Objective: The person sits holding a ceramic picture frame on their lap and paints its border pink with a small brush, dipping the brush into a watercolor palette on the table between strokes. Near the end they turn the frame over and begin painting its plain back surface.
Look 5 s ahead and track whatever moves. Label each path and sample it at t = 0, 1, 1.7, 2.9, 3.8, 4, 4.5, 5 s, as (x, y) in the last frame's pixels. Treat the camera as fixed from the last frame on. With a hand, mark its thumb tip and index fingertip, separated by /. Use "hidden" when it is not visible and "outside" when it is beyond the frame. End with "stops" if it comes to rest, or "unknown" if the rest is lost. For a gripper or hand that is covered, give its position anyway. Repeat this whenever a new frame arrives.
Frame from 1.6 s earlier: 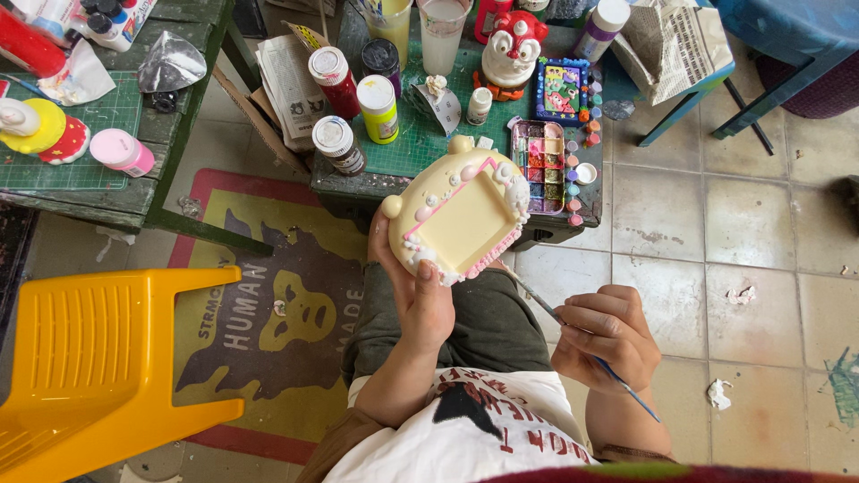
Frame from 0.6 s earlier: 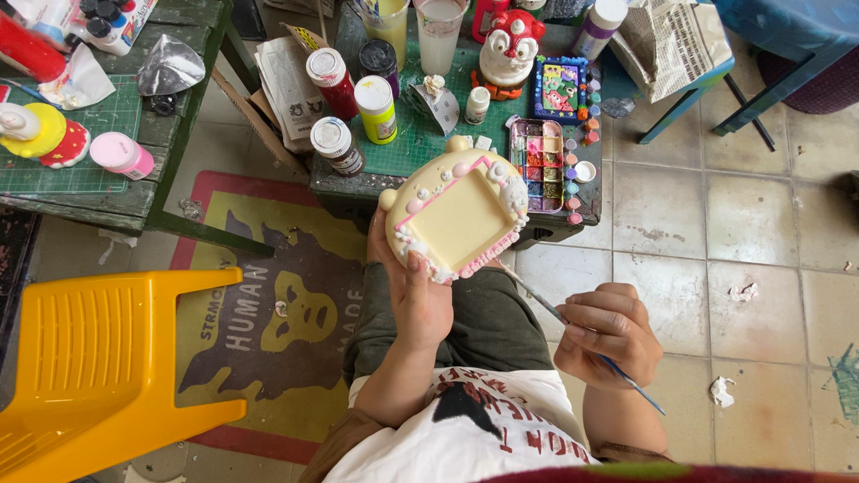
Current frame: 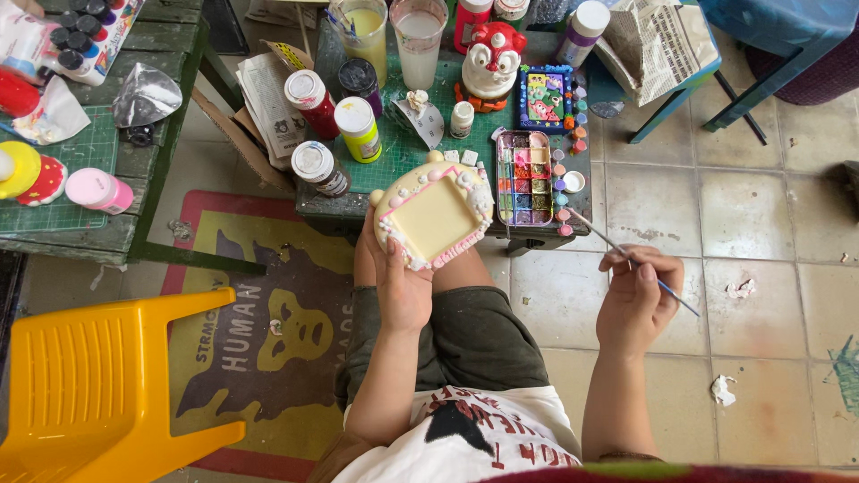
cream ceramic picture frame with pink trim: (434, 215) (407, 226) (414, 220) (419, 221) (436, 216) (437, 229) (443, 234) (444, 231)
thin blue-handled paintbrush: (632, 260) (591, 198) (565, 190) (551, 173) (623, 298) (623, 351) (585, 361) (577, 358)
left hand: (390, 242)/(374, 201) (374, 239)/(360, 209) (383, 219)/(375, 194) (391, 216)/(379, 195) (383, 248)/(371, 195) (382, 268)/(364, 208) (385, 276)/(370, 213) (384, 267)/(374, 210)
right hand: (648, 266)/(640, 263) (589, 189)/(585, 188) (554, 176)/(554, 171) (537, 164)/(539, 159) (642, 308)/(636, 301) (632, 361)/(630, 347) (588, 366)/(588, 354) (577, 361)/(580, 353)

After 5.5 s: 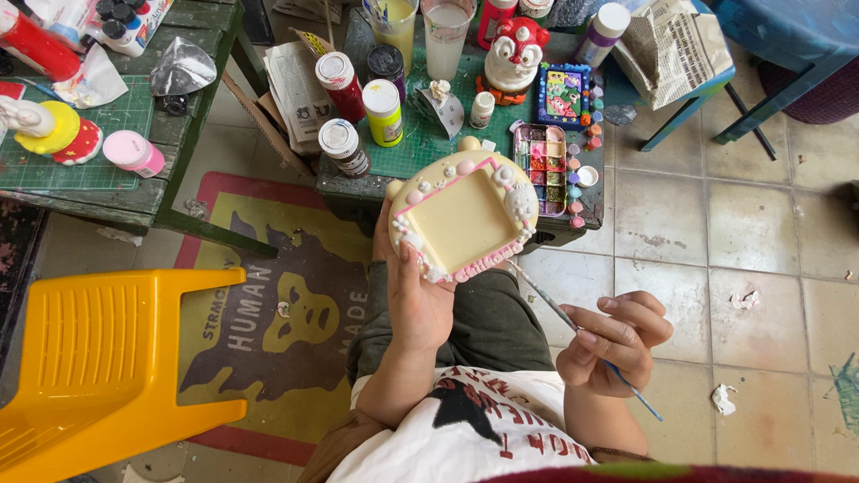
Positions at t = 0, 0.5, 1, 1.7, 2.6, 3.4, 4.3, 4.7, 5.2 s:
cream ceramic picture frame with pink trim: (462, 215) (462, 216) (461, 217) (459, 217) (455, 208) (434, 200) (425, 209) (430, 206) (442, 198)
thin blue-handled paintbrush: (584, 338) (580, 342) (587, 336) (589, 337) (636, 303) (611, 206) (559, 175) (560, 169) (620, 264)
left hand: (402, 245)/(394, 193) (403, 247)/(393, 193) (404, 248)/(392, 195) (402, 248)/(390, 196) (403, 241)/(388, 187) (399, 221)/(381, 184) (393, 226)/(374, 197) (397, 222)/(377, 192) (386, 222)/(378, 175)
right hand: (584, 336)/(584, 331) (576, 341)/(582, 337) (589, 332)/(590, 330) (590, 337)/(589, 332) (647, 313)/(651, 306) (607, 201)/(600, 195) (550, 169)/(552, 166) (548, 161)/(549, 158) (627, 265)/(628, 263)

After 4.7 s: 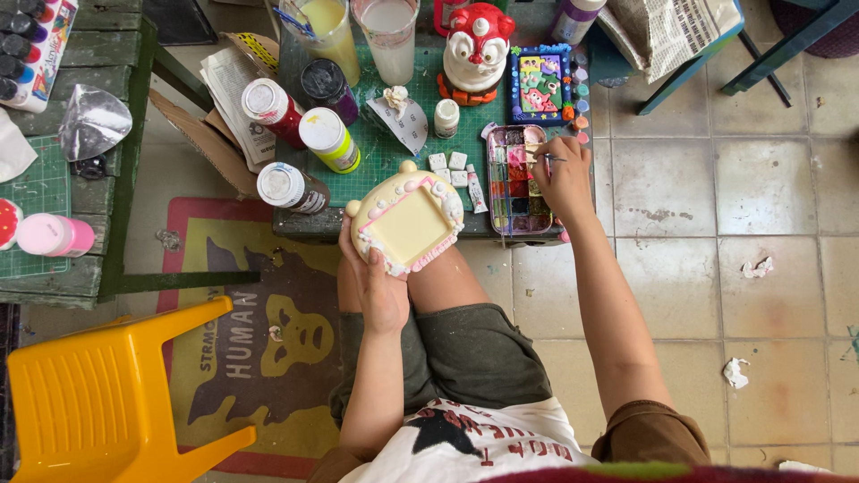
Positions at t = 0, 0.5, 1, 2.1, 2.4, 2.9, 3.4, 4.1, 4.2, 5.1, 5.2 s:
cream ceramic picture frame with pink trim: (407, 223) (412, 230) (418, 257) (437, 254) (438, 254) (426, 254) (430, 244) (429, 242) (429, 242) (422, 243) (422, 239)
thin blue-handled paintbrush: (548, 157) (618, 282) (607, 345) (627, 307) (633, 306) (594, 375) (579, 373) (604, 362) (602, 363) (595, 366) (616, 360)
left hand: (372, 250)/(348, 212) (350, 272)/(339, 209) (352, 304)/(342, 225) (363, 293)/(386, 233) (362, 287)/(391, 230) (352, 299)/(371, 237) (361, 287)/(402, 233) (363, 286)/(397, 231) (365, 287)/(397, 230) (364, 296)/(359, 237) (360, 287)/(360, 228)
right hand: (534, 149)/(534, 146) (625, 284)/(627, 280) (619, 356)/(621, 342) (624, 309)/(636, 292) (622, 306)/(639, 294) (592, 367)/(618, 369) (567, 357)/(592, 369) (600, 360)/(625, 358) (598, 355)/(625, 356) (586, 359)/(615, 357) (611, 360)/(637, 353)

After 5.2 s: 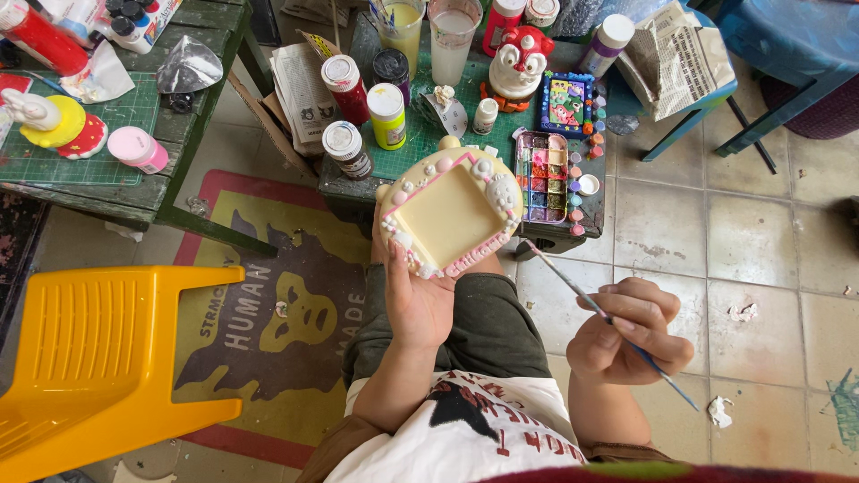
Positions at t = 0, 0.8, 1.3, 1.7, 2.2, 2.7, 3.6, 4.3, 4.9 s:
thin blue-handled paintbrush: (613, 326) (618, 331) (615, 330) (612, 326) (605, 326) (610, 321) (601, 328) (596, 331) (582, 335)
left hand: (390, 243)/(395, 198) (394, 256)/(385, 198) (393, 253)/(387, 195) (398, 253)/(389, 191) (398, 251)/(390, 195) (397, 248)/(387, 192) (396, 243)/(389, 190) (400, 245)/(388, 193) (407, 248)/(390, 196)
right hand: (609, 324)/(632, 323) (617, 329)/(637, 327) (609, 324)/(630, 323) (609, 324)/(633, 321) (596, 317)/(619, 317) (602, 310)/(624, 311) (585, 309)/(610, 313) (583, 318)/(608, 324) (573, 323)/(598, 326)

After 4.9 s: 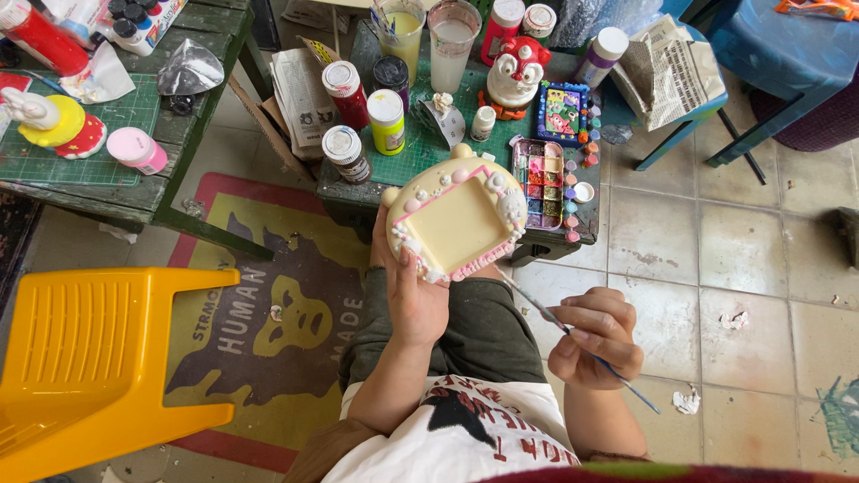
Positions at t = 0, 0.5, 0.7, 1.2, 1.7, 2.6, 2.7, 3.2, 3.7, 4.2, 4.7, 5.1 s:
cream ceramic picture frame with pink trim: (456, 220) (468, 227) (475, 228) (470, 224) (471, 225) (466, 223) stops
thin blue-handled paintbrush: (577, 339) (634, 333) (618, 339) (570, 353) (572, 348) (573, 349) (567, 348) (574, 345) (577, 345) (572, 341) stops
left hand: (405, 251)/(389, 200) (420, 263)/(400, 203) (431, 263)/(410, 200) (424, 250)/(408, 199) (430, 254)/(408, 202) (427, 253)/(402, 202) (428, 254)/(403, 203) (428, 253)/(401, 203) (426, 252)/(400, 203) (422, 250)/(399, 202) stops
right hand: (568, 327)/(593, 331) (632, 331)/(655, 329) (612, 336)/(634, 330) (560, 336)/(578, 346) (562, 328)/(579, 334) (563, 327)/(576, 337) (562, 326)/(572, 336) (563, 324)/(574, 332) (559, 325)/(576, 332) (559, 323)/(574, 331) (558, 320)/(574, 328) (552, 322)/(567, 328)

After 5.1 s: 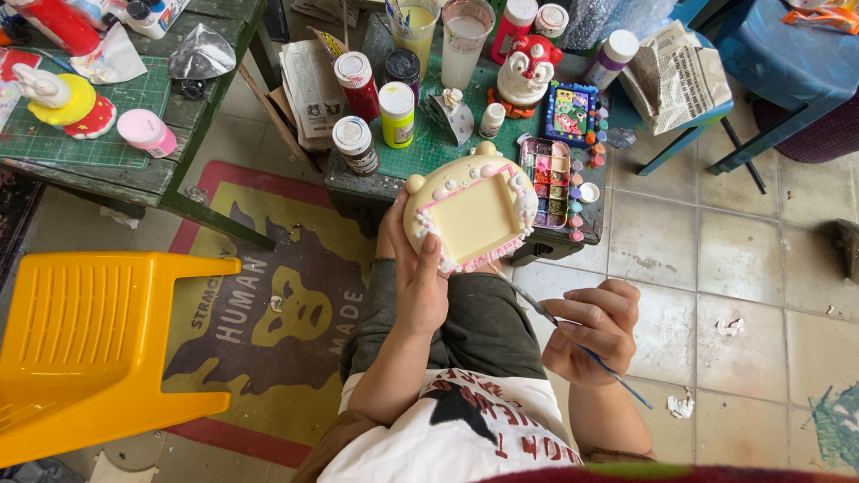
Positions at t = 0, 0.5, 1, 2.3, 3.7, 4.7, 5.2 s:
thin blue-handled paintbrush: (570, 335) (588, 340) (588, 336) (623, 269) (596, 255) (576, 331) (582, 321)
left hand: (425, 236)/(406, 191) (422, 230)/(409, 187) (422, 230)/(409, 186) (404, 214)/(428, 193) (428, 228)/(447, 199) (421, 233)/(442, 202) (420, 233)/(437, 201)
right hand: (556, 316)/(572, 322) (573, 321)/(589, 323) (577, 324)/(597, 326) (637, 273)/(631, 274) (586, 251)/(582, 249) (567, 322)/(572, 318) (572, 314)/(575, 310)

